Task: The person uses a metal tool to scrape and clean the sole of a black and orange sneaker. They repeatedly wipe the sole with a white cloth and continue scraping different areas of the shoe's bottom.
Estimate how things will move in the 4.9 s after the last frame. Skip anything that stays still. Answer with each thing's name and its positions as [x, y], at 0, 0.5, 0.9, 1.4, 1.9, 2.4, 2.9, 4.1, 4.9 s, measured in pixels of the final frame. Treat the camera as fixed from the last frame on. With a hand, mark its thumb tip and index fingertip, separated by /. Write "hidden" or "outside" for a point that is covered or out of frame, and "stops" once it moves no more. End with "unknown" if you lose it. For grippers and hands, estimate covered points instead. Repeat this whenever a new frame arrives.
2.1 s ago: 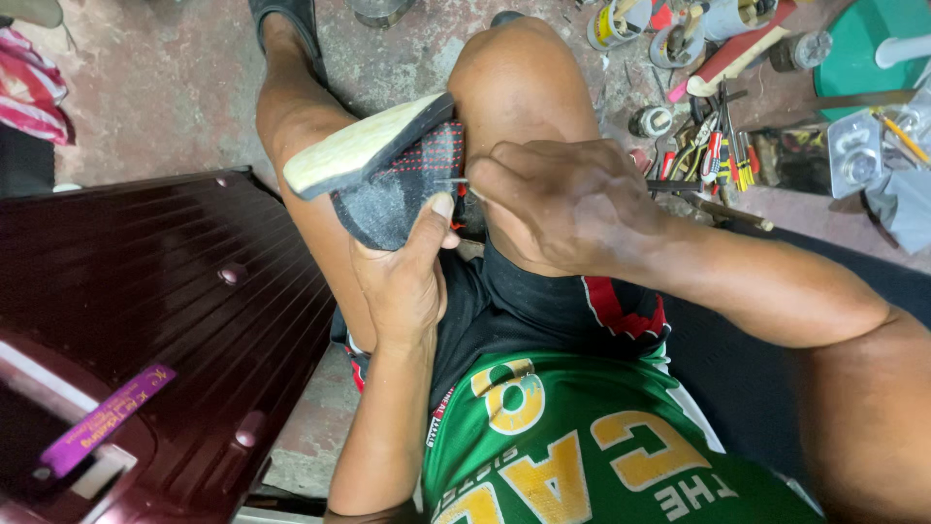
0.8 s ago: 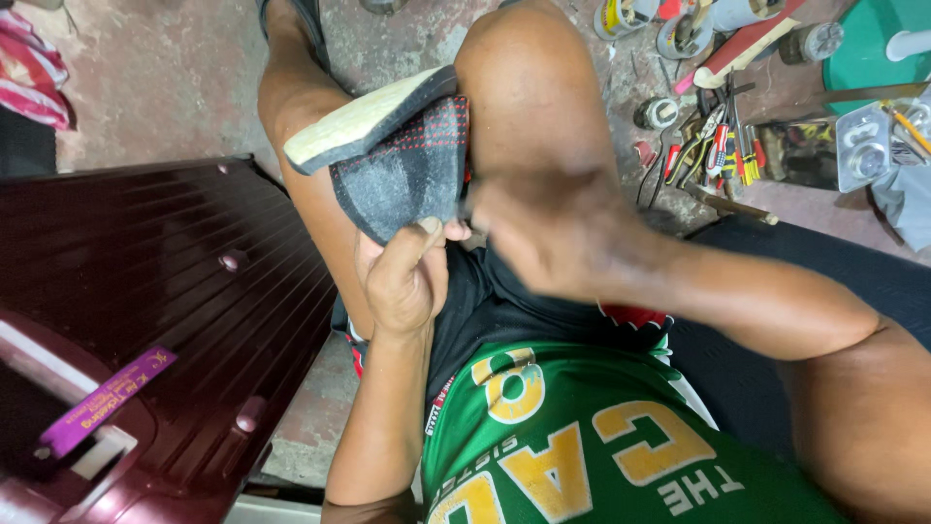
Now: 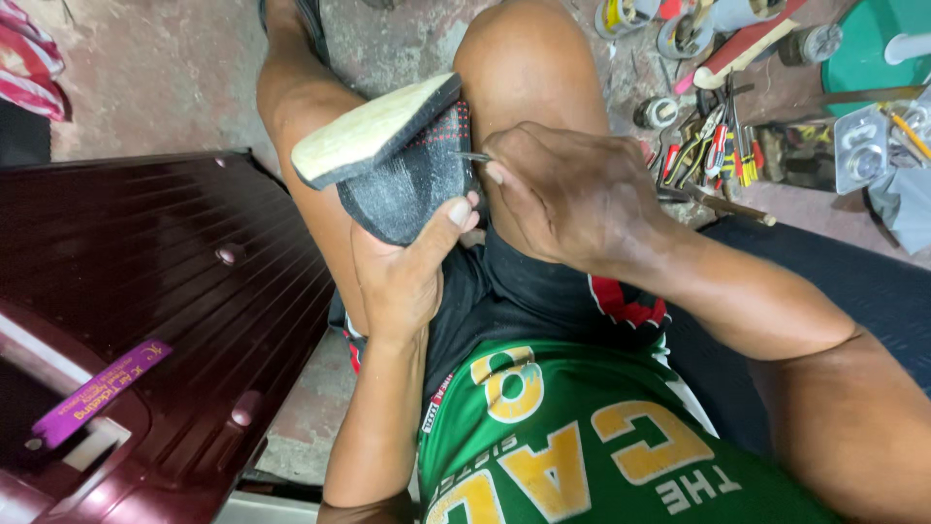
black and orange sneaker: [393, 160] [398, 163] [405, 162] [407, 159] [413, 156] [403, 161] [400, 160] [401, 163] [382, 155]
thin metal scraping tool: [474, 156] [474, 173] [479, 190] [479, 186] [481, 177] [473, 173] [470, 189] [496, 145] [465, 145]
left hand: [466, 207]/[445, 176] [471, 211]/[423, 126] [475, 211]/[419, 119] [475, 206]/[431, 124] [482, 203]/[437, 121] [443, 213]/[409, 131] [439, 207]/[404, 139] [435, 185]/[425, 151] [435, 182]/[435, 193]
right hand: [493, 174]/[501, 165] [501, 198]/[507, 187] [506, 204]/[503, 181] [508, 201]/[514, 189] [506, 190]/[520, 188] [497, 189]/[516, 184] [499, 209]/[505, 192] [518, 158]/[521, 149] [490, 158]/[493, 148]

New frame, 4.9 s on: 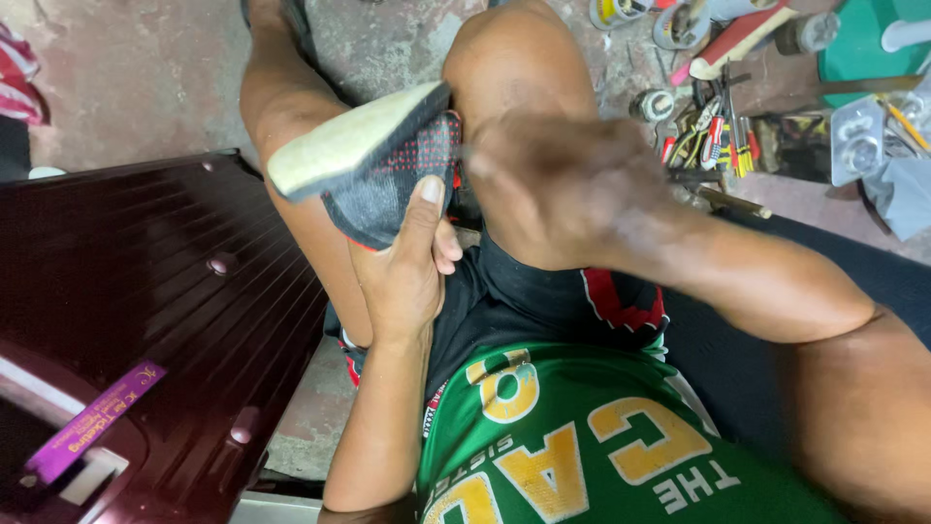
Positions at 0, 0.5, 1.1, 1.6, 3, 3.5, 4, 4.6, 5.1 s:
black and orange sneaker: [375, 166] [375, 164] [396, 162] [384, 116] [463, 35] outside stops
small white cloth: hidden hidden hidden [599, 183] [561, 137] [543, 77] [548, 74] [558, 86] outside
left hand: [433, 185]/[433, 195] [436, 185]/[436, 191] [452, 181]/[454, 182] [398, 176]/[381, 135] [454, 62]/[453, 68] [541, 64]/[536, 70] [544, 66]/[538, 59] outside outside
right hand: [489, 165]/[491, 154] [476, 168]/[499, 163] [490, 186]/[494, 173] [623, 85]/[617, 57] [561, 113]/[567, 120] [539, 60]/[540, 55] [562, 51]/[557, 51] [559, 53]/[561, 54] outside

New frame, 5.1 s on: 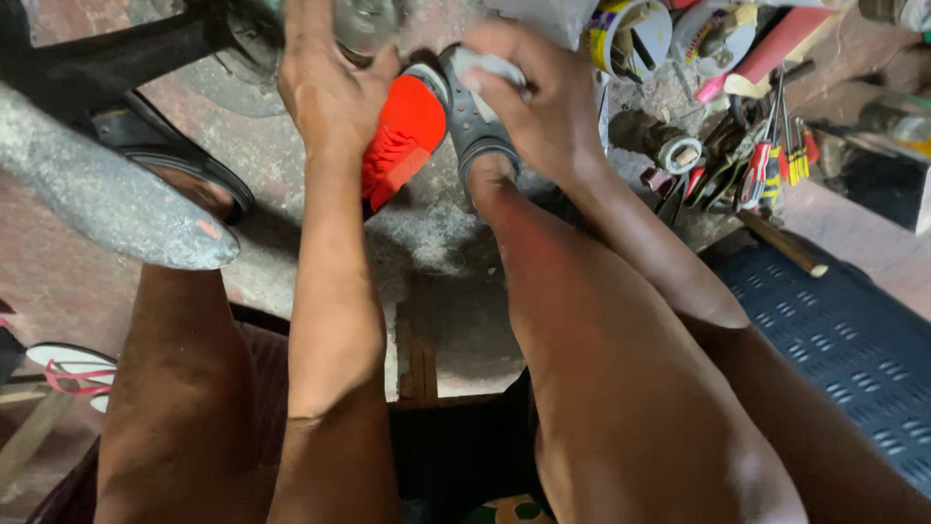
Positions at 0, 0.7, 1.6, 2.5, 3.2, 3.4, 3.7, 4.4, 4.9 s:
black and orange sneaker: [403, 134] [403, 134] [403, 134] [403, 134] [379, 248] [360, 472] outside outside outside
small white cloth: [486, 73] [442, 43] hidden [552, 185] [675, 196] [802, 259] [879, 428] outside outside
small clear glass bottle: [364, 25] [377, 74] [367, 52] [344, 9] stops
left hand: [389, 50]/outside [391, 121]/[363, 54] [377, 84]/[341, 26] [397, 71]/[330, 40] [336, 208]/[287, 156] [312, 406]/[199, 359] outside outside outside
right hand: [474, 80]/[477, 54] [421, 26]/[417, 15] unknown

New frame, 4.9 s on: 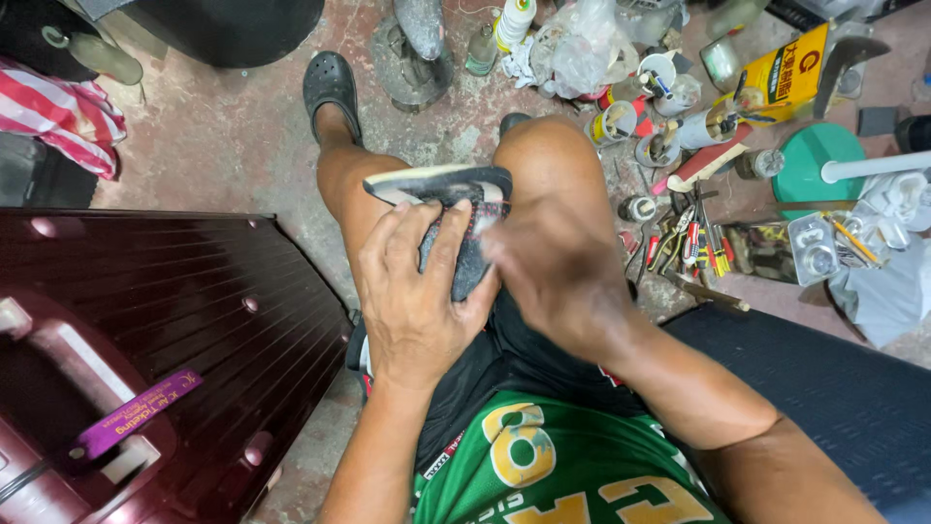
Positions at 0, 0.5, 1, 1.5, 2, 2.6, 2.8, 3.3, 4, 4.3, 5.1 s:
black and orange sneaker: [454, 221] [452, 218] [434, 218] [438, 200] [464, 214] [451, 194] [439, 180] [420, 158] [402, 207] [421, 228] [427, 237]
small white cloth: [487, 233] [494, 247] [537, 230] [486, 254] [565, 214] [567, 233] [570, 235] [543, 257] [528, 238] [470, 200] [499, 237]
left hand: [485, 262]/[463, 206] [485, 263]/[446, 194] [466, 273]/[399, 215] [476, 269]/[411, 222] [449, 255]/[397, 225] [464, 221]/[458, 216] [436, 205]/[442, 195] [437, 172]/[435, 170] [429, 228]/[440, 223] [467, 252]/[469, 235] [473, 267]/[475, 242]
right hand: [491, 255]/[487, 233] [497, 254]/[487, 233] [537, 227]/[540, 210] [483, 260]/[470, 248] [567, 210]/[577, 195] [567, 231]/[572, 211] [576, 232]/[582, 215] [566, 257]/[556, 249] [548, 237]/[537, 226] [490, 232]/[476, 222] [519, 243]/[505, 235]

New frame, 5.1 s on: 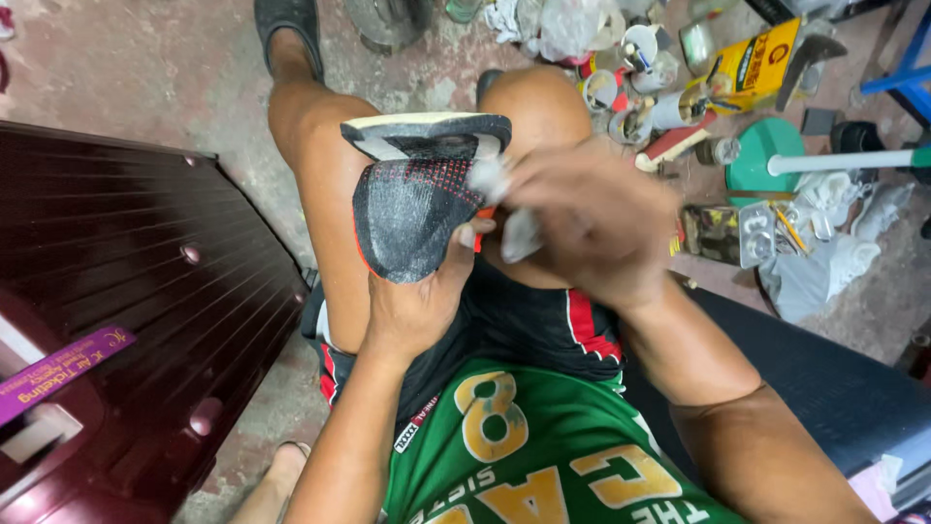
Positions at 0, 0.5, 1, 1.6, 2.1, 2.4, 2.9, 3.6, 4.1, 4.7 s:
black and orange sneaker: [422, 192] [431, 181] [423, 166] [386, 164] [363, 231] [370, 238] [375, 237] stops
small white cloth: [502, 201] [485, 150] [546, 167] [561, 228] [544, 202] [492, 219] [439, 251] [457, 223] [471, 219] [469, 220]
left hand: [466, 232]/[470, 206] [463, 229]/[474, 211] [485, 208]/[476, 187] [435, 176]/[438, 182] [409, 248]/[415, 256] [427, 257]/[422, 252] [433, 256]/[422, 240] [441, 261]/[435, 247] [435, 262]/[440, 257] [433, 267]/[442, 256]
right hand: [520, 210]/[511, 198] [505, 199]/[482, 170] [579, 162]/[572, 152] [594, 207]/[594, 192] [580, 192]/[578, 184] [533, 230]/[524, 222] [480, 267]/[464, 242] [478, 250]/[463, 236] [488, 240]/[473, 223] [517, 257]/[503, 228]

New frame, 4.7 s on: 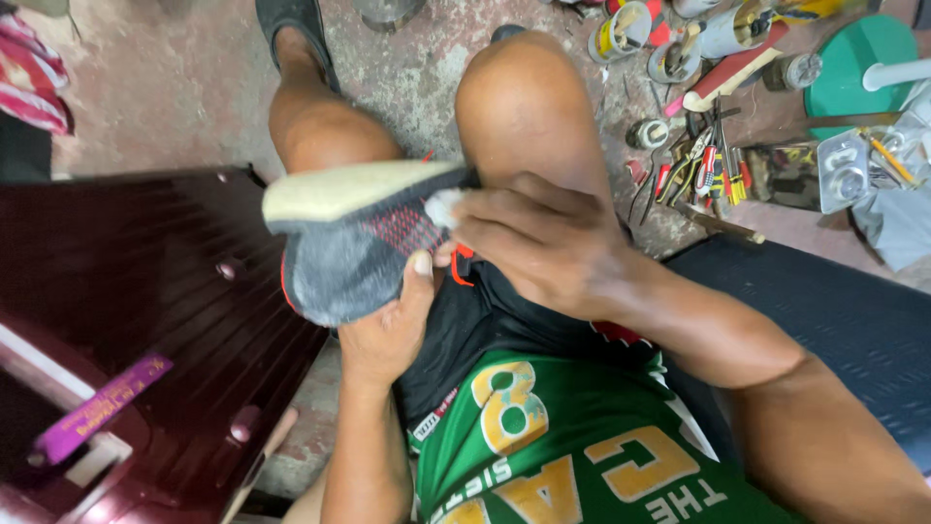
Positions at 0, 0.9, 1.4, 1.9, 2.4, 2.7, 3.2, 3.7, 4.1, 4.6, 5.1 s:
black and orange sneaker: [361, 236] [329, 214] [354, 184] [362, 191] [373, 230] [378, 241] stops
thin metal scraping tool: hidden hidden hidden [601, 141] [647, 83] [515, 214] [503, 194] [494, 211] [503, 197] stops
small white cloth: [444, 208] [568, 199] [568, 199] hidden hidden hidden hidden hidden hidden hidden hidden
left hand: [419, 259]/[428, 246] [348, 223]/[390, 234] [394, 202]/[416, 198] [416, 207]/[425, 198] [435, 243]/[439, 228] [436, 253]/[439, 240] [441, 251]/[442, 238] [440, 251]/[445, 230] [436, 255]/[438, 235] [440, 252]/[441, 231] [439, 253]/[435, 226]
right hand: [494, 240]/[466, 216] [596, 181]/[607, 175] [591, 174]/[608, 161] [591, 144]/[602, 139] [649, 126]/[632, 129] [552, 224]/[557, 210] [518, 210]/[563, 215] [516, 219]/[552, 213] [518, 212]/[550, 206] [520, 215]/[557, 213] [513, 214]/[551, 215]

